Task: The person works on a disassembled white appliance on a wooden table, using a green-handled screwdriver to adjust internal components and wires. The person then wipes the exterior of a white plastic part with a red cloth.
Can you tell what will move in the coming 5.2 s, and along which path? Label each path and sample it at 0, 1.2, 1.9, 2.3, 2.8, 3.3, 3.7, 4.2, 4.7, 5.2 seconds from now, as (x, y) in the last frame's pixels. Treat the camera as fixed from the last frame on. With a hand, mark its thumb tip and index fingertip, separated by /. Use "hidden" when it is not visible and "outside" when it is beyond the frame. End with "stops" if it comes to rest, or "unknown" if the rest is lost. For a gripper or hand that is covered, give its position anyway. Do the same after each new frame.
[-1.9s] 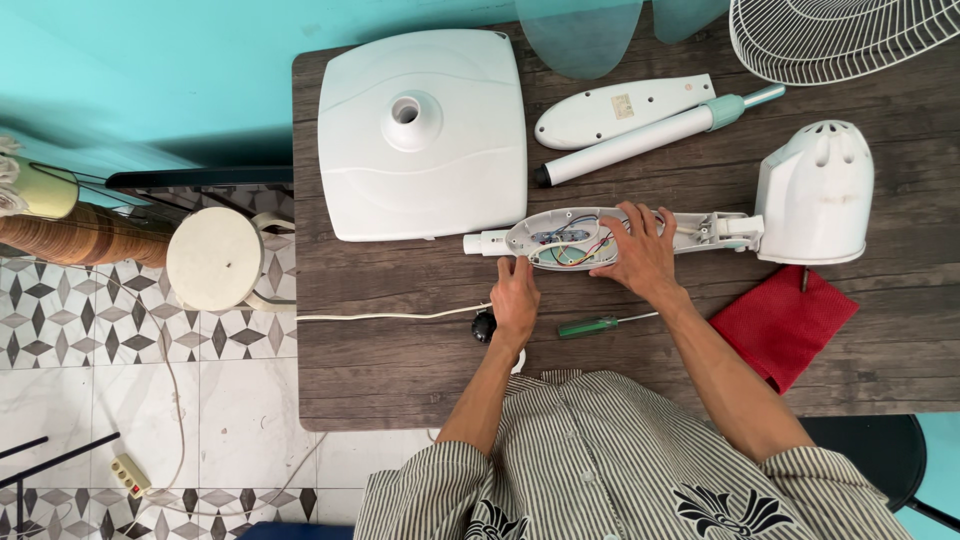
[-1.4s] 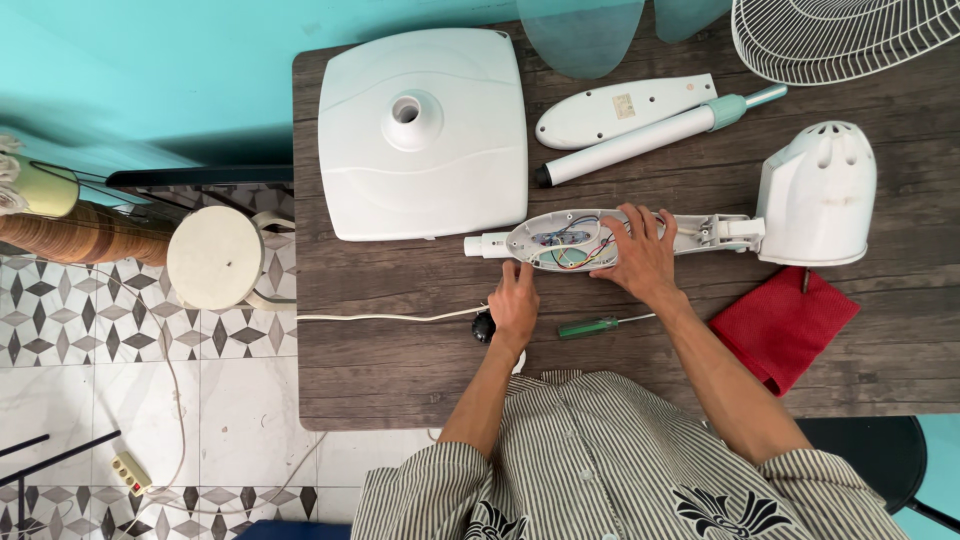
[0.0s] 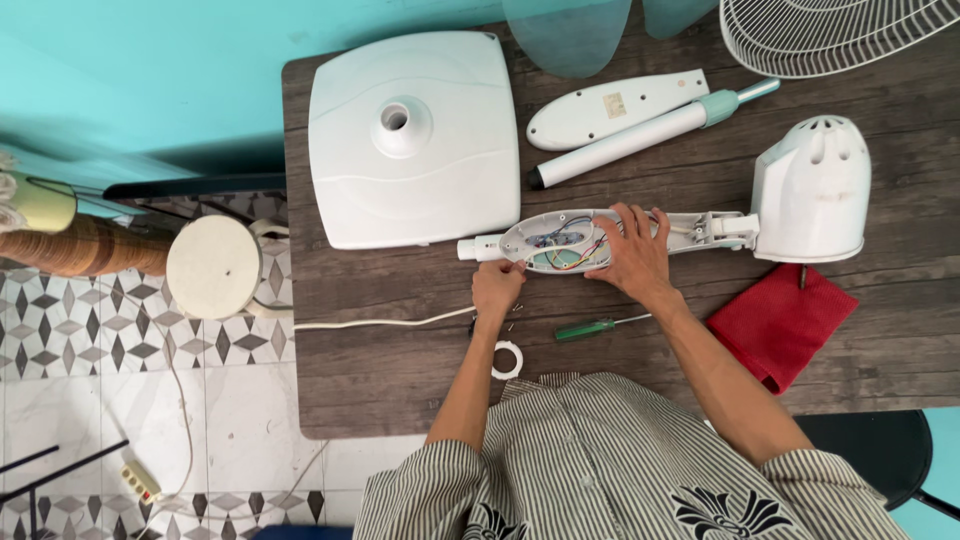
left hand: (521, 261)/(520, 271) (578, 263)/(575, 261) (575, 270)/(576, 243) (597, 277)/(566, 213) (594, 276)/(578, 222) (595, 277)/(570, 220) (593, 277)/(568, 221) (594, 277)/(570, 224) stops
right hand: (589, 278)/(597, 221) (587, 280)/(596, 226) (587, 280)/(601, 250) (591, 277)/(599, 247) (591, 278)/(599, 233) (597, 281)/(606, 241) (601, 280)/(607, 244) (631, 248)/(628, 225) (633, 247)/(634, 229) (616, 245)/(629, 237)

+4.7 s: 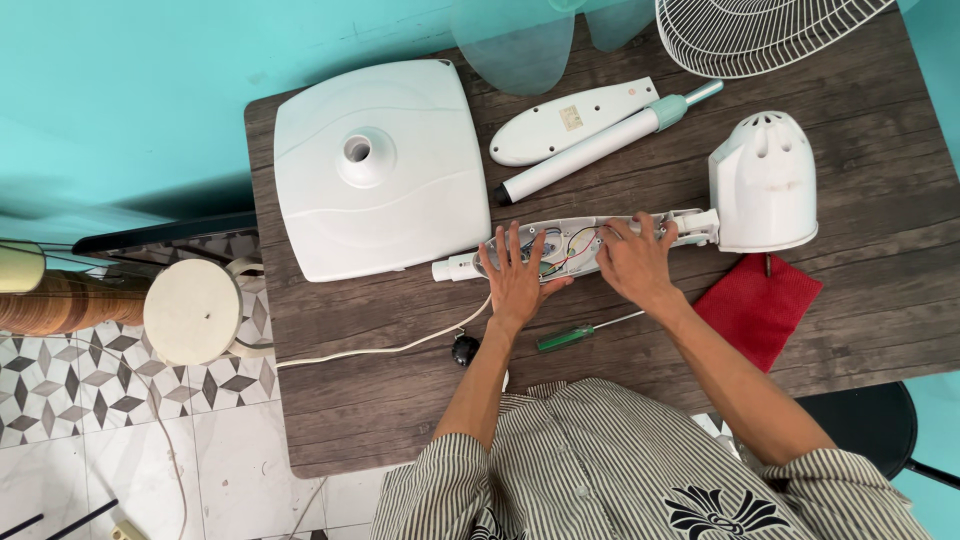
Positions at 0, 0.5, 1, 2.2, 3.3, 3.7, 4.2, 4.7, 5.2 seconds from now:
white fan motor head with open neck housing: (636, 235) (634, 232) (638, 235) (642, 241) (641, 239) (641, 242) (638, 245) (636, 263) (683, 352)
left hand: (573, 283)/(541, 233) (572, 285)/(547, 235) (573, 284)/(538, 232) (559, 297)/(537, 231) (555, 299)/(532, 232) (551, 304)/(530, 237) (555, 298)/(524, 234) (547, 283)/(525, 250) (541, 327)/(525, 301)
right hand: (604, 250)/(603, 232) (588, 250)/(600, 241) (590, 256)/(602, 226) (633, 269)/(630, 216) (622, 263)/(619, 214) (621, 268)/(620, 219) (617, 265)/(623, 221) (600, 275)/(606, 234) (584, 323)/(585, 284)

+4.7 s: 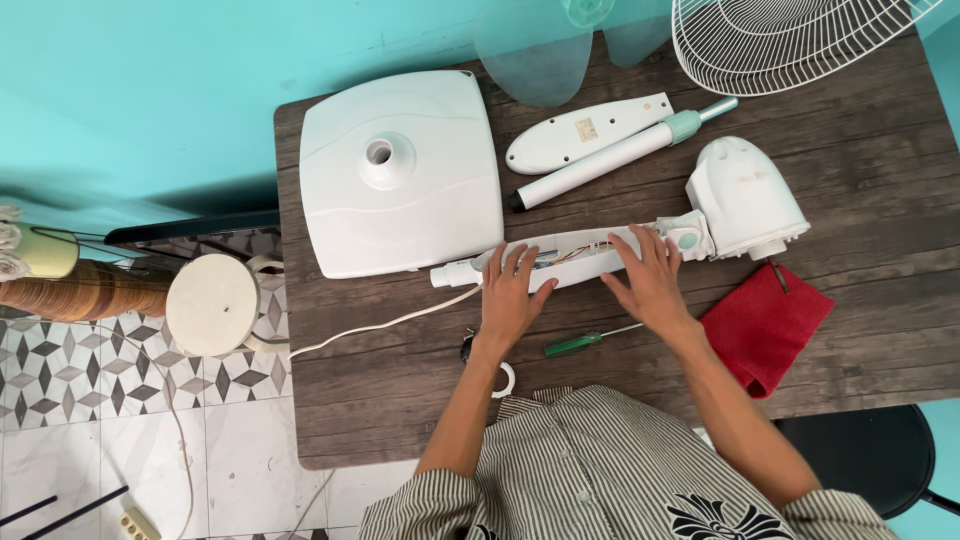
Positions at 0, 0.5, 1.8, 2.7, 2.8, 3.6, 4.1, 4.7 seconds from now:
white fan motor head with open neck housing: (634, 249) (727, 256) stops
white oblong plastic cover panel: (586, 132) (586, 132) (586, 132) (564, 178) (569, 186) (590, 217) (594, 227) (650, 241)
left hand: (553, 283)/(533, 249) (545, 324)/(531, 299) (537, 332)/(526, 306) (536, 212)/(518, 179) (542, 217)/(518, 176) (565, 255)/(533, 203) (558, 249)/(544, 210) (606, 285)/(575, 257)
right hand: (606, 278)/(614, 237) (588, 323)/(590, 284) (576, 330)/(582, 291) (590, 341)/(598, 307) (594, 351)/(604, 318) (608, 379)/(617, 346) (615, 370)/(626, 340) (649, 318)/(652, 290)

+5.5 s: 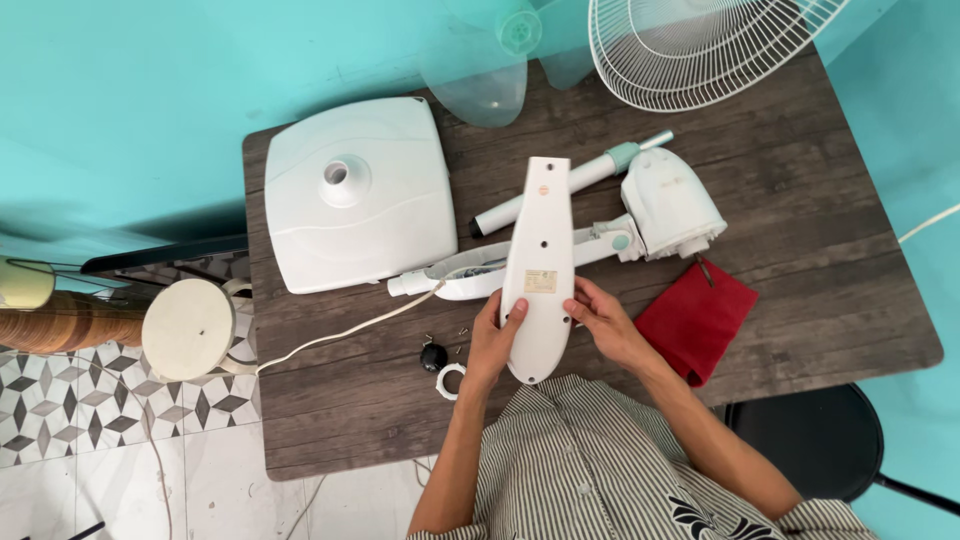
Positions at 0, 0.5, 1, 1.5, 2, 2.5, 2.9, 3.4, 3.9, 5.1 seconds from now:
white oblong plastic cover panel: (542, 267) (534, 259) (540, 256) (519, 262) (480, 264) (454, 266) (434, 277) (404, 283) (404, 280) (429, 289)
red cloth: (698, 320) (698, 320) (679, 280) (678, 289) (704, 263) (497, 312) (391, 341) (284, 366) (310, 359) (201, 417)
left hand: (524, 301)/(524, 288) (517, 293)/(520, 280) (523, 287)/(527, 275) (504, 294)/(508, 283) (473, 298)/(457, 283) (445, 305)/(418, 279) (469, 322)/(463, 308) (446, 321)/(449, 319) (449, 321)/(449, 318) (458, 340)/(460, 319)
right hand: (566, 302)/(557, 280) (605, 281)/(599, 266) (671, 290)/(727, 283) (678, 291)/(685, 288) (708, 269)/(730, 250) (583, 290)/(584, 269) (539, 294)/(557, 254) (497, 335)/(498, 261) (503, 325)/(505, 290) (466, 372)/(472, 303)

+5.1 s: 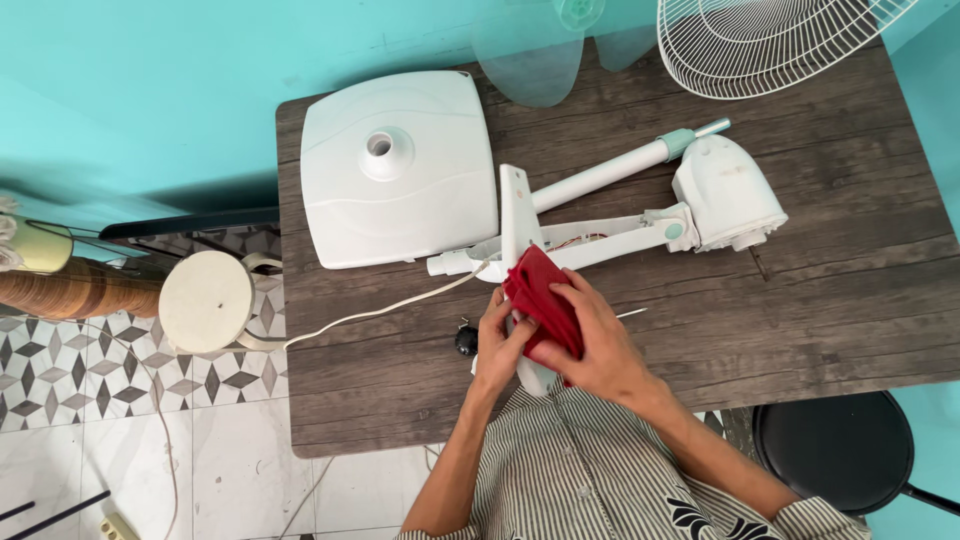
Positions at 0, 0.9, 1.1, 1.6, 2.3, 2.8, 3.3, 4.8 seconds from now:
white oblong plastic cover panel: (521, 262) (539, 277) (538, 277) (538, 287) (540, 294) (529, 285) (538, 288) (549, 288)
red cloth: (546, 301) (552, 286) (552, 273) (568, 218) (588, 209) (555, 260) (572, 235) (577, 225)
left hand: (532, 321)/(536, 300) (527, 312)/(513, 265) (519, 307)/(509, 263) (512, 313)/(509, 269) (513, 324)/(513, 274) (509, 310)/(503, 262) (516, 316)/(514, 265) (533, 316)/(526, 262)
right hand: (540, 352)/(562, 286) (538, 329)/(543, 275) (542, 314)/(544, 265) (558, 255)/(569, 208) (574, 248)/(590, 197) (546, 305)/(551, 253) (558, 279)/(569, 229) (562, 267)/(575, 216)

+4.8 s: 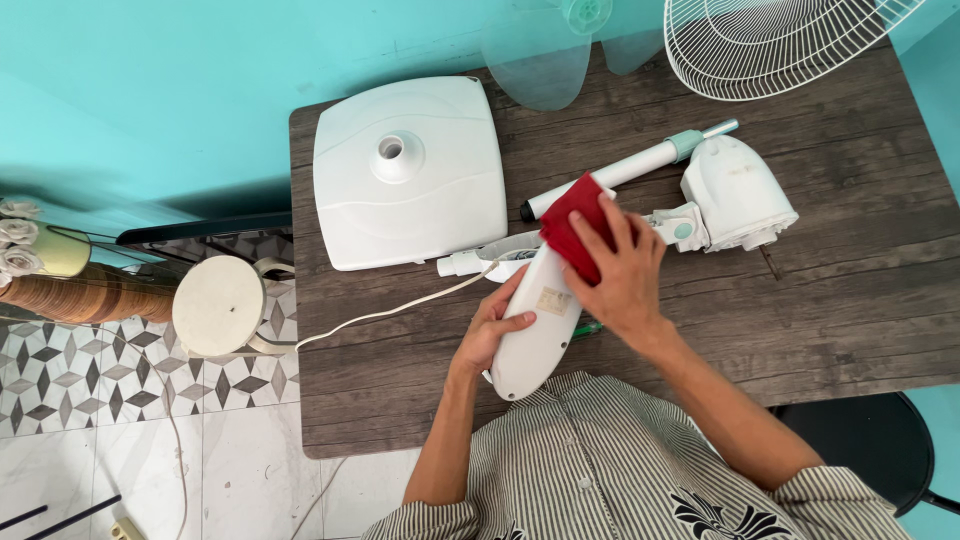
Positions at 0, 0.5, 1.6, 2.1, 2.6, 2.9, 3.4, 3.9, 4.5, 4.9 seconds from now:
white oblong plastic cover panel: (552, 289) (550, 287) (540, 272) (528, 260) (519, 253) (513, 247) (517, 250) (524, 251) (518, 240) (551, 264)
red cloth: (579, 226) (579, 224) (569, 239) (556, 262) (550, 268) (547, 288) (550, 276) (553, 275) (536, 320) (555, 257)
left hand: (536, 317)/(529, 264) (528, 312)/(526, 266) (525, 293)/(518, 251) (497, 266)/(511, 246) (486, 258)/(504, 238) (478, 255)/(498, 234) (482, 256)/(503, 236) (489, 255)/(508, 233) (475, 235)/(500, 220) (508, 251)/(540, 247)
right hand: (565, 268)/(577, 217) (567, 265)/(578, 214) (557, 279)/(567, 230) (550, 305)/(552, 253) (544, 313)/(545, 261) (542, 327)/(539, 279) (544, 318)/(547, 268) (547, 318)/(549, 267) (533, 366)/(521, 317) (550, 299)/(549, 250)

